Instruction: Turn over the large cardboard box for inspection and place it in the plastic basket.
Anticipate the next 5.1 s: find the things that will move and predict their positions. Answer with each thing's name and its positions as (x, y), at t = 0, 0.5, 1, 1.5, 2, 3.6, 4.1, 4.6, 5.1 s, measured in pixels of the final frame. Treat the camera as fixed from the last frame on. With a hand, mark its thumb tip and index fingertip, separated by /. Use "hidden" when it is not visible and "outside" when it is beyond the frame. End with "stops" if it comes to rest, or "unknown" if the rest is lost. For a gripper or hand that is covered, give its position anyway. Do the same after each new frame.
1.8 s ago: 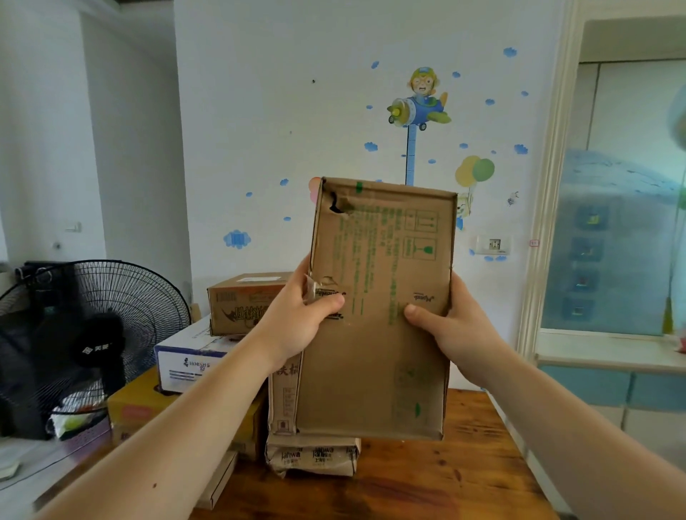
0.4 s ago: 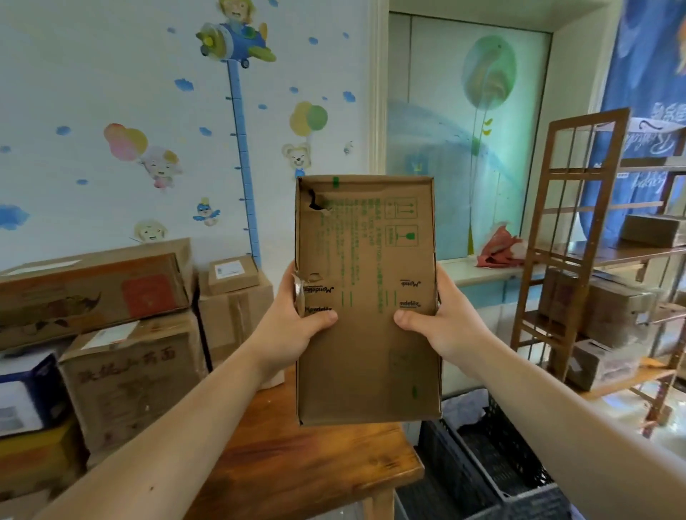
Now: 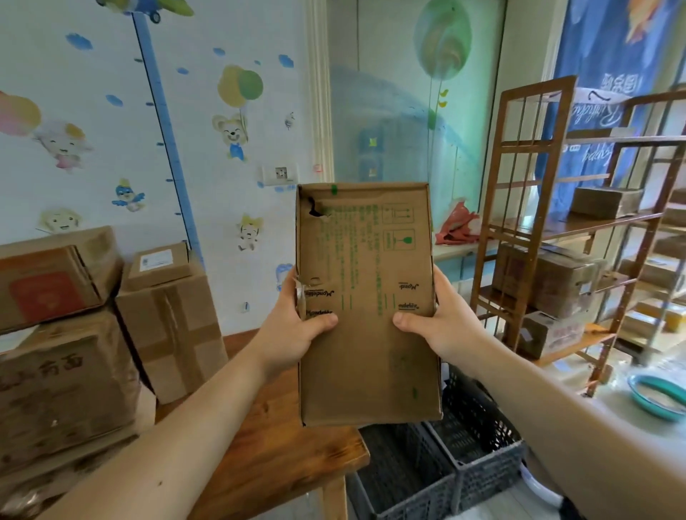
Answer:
large cardboard box with green print: (368, 303) (389, 291) (392, 285) (423, 288) (438, 293) (450, 297) (442, 297) (446, 305) (447, 299)
left hand: (334, 314)/(311, 264) (364, 296)/(346, 265) (372, 288)/(358, 265) (409, 293)/(391, 276) (400, 283)/(406, 282) (416, 298)/(410, 317) (419, 294)/(393, 306) (431, 303)/(395, 311) (433, 302)/(395, 294)
right hand: (393, 314)/(406, 261) (408, 297)/(416, 260) (406, 289)/(412, 260) (438, 290)/(434, 266) (451, 293)/(446, 275) (470, 278)/(480, 254) (472, 273)/(477, 261) (474, 272)/(478, 275) (485, 285)/(480, 277)

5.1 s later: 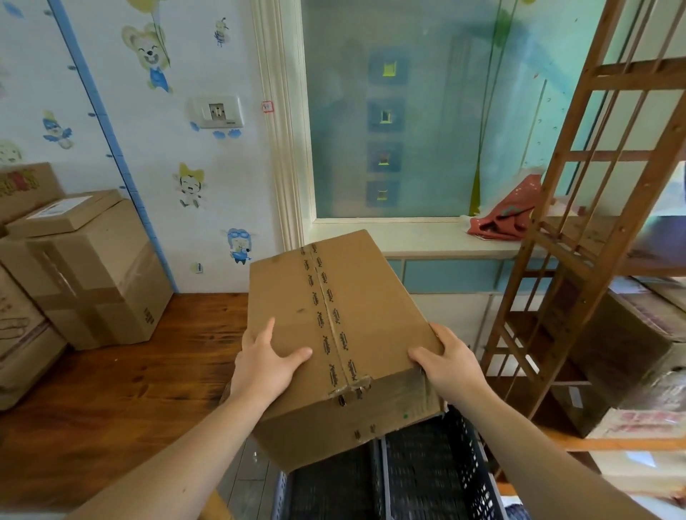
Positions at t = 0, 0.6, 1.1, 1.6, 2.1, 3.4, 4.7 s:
large cardboard box with green print: (338, 345) (333, 328) (341, 310) (331, 298) (324, 286) (356, 275) (332, 274)
left hand: (309, 345)/(267, 314) (289, 316)/(247, 311) (277, 308)/(232, 299) (263, 302)/(229, 301) (261, 294)/(227, 294) (330, 296)/(311, 271) (278, 284)/(269, 269)
right hand: (409, 343)/(422, 321) (399, 355)/(421, 323) (438, 334)/(422, 347) (422, 310)/(420, 315) (395, 310)/(426, 292) (377, 327)/(413, 286) (398, 295)/(394, 282)

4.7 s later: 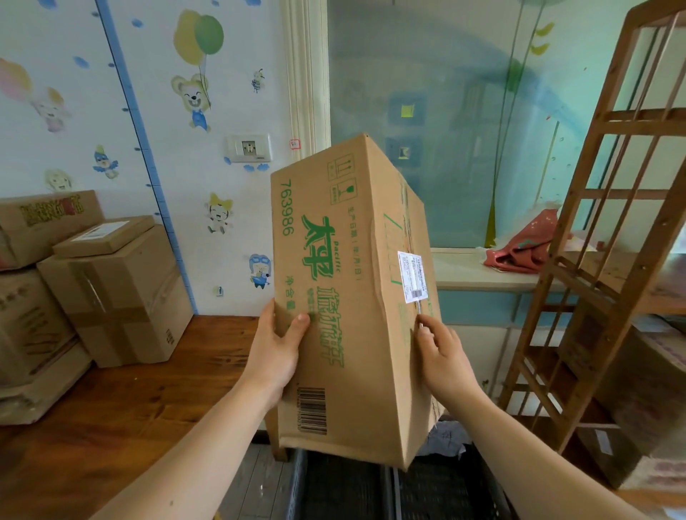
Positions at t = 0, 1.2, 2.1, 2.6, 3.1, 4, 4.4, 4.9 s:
large cardboard box with green print: (354, 302) (365, 301) (441, 343) (437, 362) (441, 388) (455, 466) (453, 482) (447, 494)
left hand: (303, 310)/(295, 295) (284, 296)/(281, 278) (393, 361)/(352, 316) (391, 372)/(358, 336) (404, 395)/(375, 362) (426, 465)/(405, 441) (424, 481)/(405, 457) (434, 502)/(402, 469)
right hand: (418, 325)/(414, 312) (425, 327)/(464, 319) (480, 381)/(518, 346) (471, 398)/(500, 375) (471, 416)/(500, 391) (479, 488)/(500, 474) (473, 500)/(494, 484) (466, 515)/(484, 500)

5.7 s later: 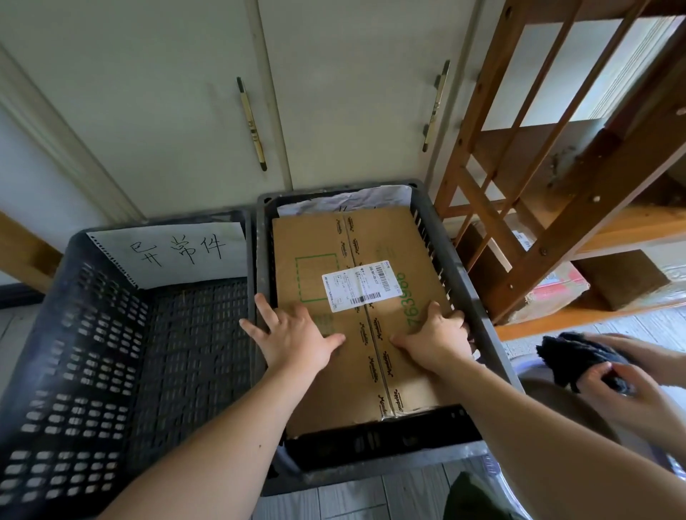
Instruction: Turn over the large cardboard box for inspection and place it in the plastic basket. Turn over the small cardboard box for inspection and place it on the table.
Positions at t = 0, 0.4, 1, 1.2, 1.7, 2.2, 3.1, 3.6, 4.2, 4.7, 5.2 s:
left hand: (345, 332)/(296, 315) (343, 333)/(296, 322) (357, 362)/(335, 310) (372, 391)/(345, 328) (376, 387)/(354, 322) (363, 405)/(357, 331) (347, 376)/(331, 313) (260, 347)/(233, 265) unknown
right hand: (389, 334)/(430, 306) (389, 337)/(426, 307) (362, 362)/(391, 307) (365, 369)/(391, 313) (365, 361)/(381, 303) (373, 397)/(366, 324) (364, 374)/(367, 309) (335, 317)/(365, 301) unknown

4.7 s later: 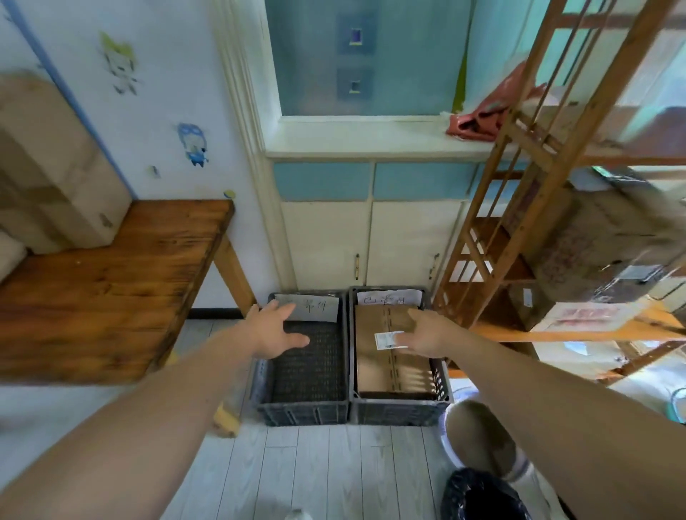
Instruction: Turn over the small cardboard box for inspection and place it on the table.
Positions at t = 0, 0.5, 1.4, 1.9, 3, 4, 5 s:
left hand: (308, 336)/(289, 299) (184, 300)/(162, 260) outside outside outside outside outside
right hand: (393, 334)/(410, 312) (302, 289)/(325, 254) outside outside outside outside outside

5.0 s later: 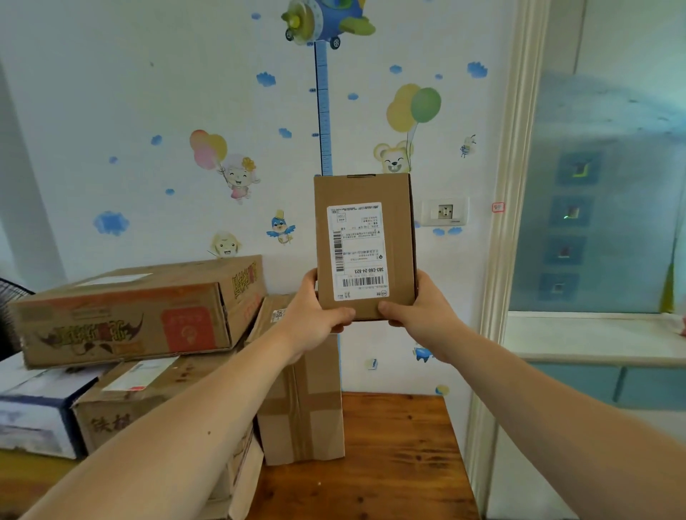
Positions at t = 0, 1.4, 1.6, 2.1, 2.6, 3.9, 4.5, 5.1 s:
small flat cardboard box with white label: (366, 248) (366, 304) (361, 316) (365, 335) (367, 295) (364, 304) (363, 271) (360, 282)
left hand: (354, 310)/(333, 269) (338, 276)/(341, 278) (329, 254)/(335, 263) (334, 262)/(343, 272) (335, 252)/(342, 270) (340, 299)/(330, 256) (340, 294)/(328, 260) (345, 287)/(332, 262)
right hand: (377, 305)/(393, 270) (391, 265)/(394, 266) (385, 271)/(386, 272) (393, 264)/(391, 267) (388, 270)/(395, 272) (403, 268)/(409, 252) (389, 279)/(405, 244) (384, 284)/(396, 262)

